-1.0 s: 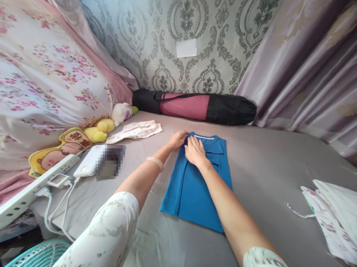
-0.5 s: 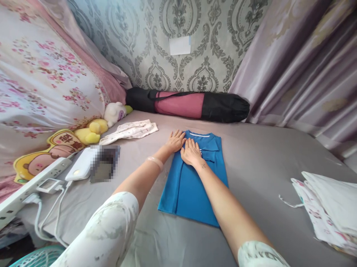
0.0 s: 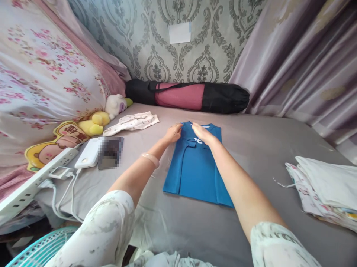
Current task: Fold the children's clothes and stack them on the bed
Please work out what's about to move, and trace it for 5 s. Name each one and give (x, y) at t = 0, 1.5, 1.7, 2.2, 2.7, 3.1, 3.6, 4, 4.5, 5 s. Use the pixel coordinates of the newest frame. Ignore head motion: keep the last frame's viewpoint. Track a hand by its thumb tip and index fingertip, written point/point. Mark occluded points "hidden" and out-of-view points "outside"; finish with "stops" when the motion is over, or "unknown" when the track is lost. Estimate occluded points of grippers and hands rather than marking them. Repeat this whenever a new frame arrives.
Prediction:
blue children's shirt: (196, 163) (199, 161) (200, 162) (199, 161) (200, 157) (199, 154) (199, 152) stops
left hand: (181, 130)/(184, 125) (182, 192)/(183, 174) (180, 198)/(182, 185) (169, 187)/(182, 179) (170, 171)/(176, 167) (179, 159)/(174, 165) (176, 159)/(172, 162) (181, 164)/(182, 155) (194, 166)/(195, 153) (193, 170)/(193, 157)

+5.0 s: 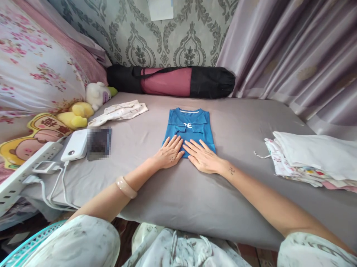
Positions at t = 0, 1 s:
right hand: (189, 158)/(182, 147) (197, 154)/(190, 143)

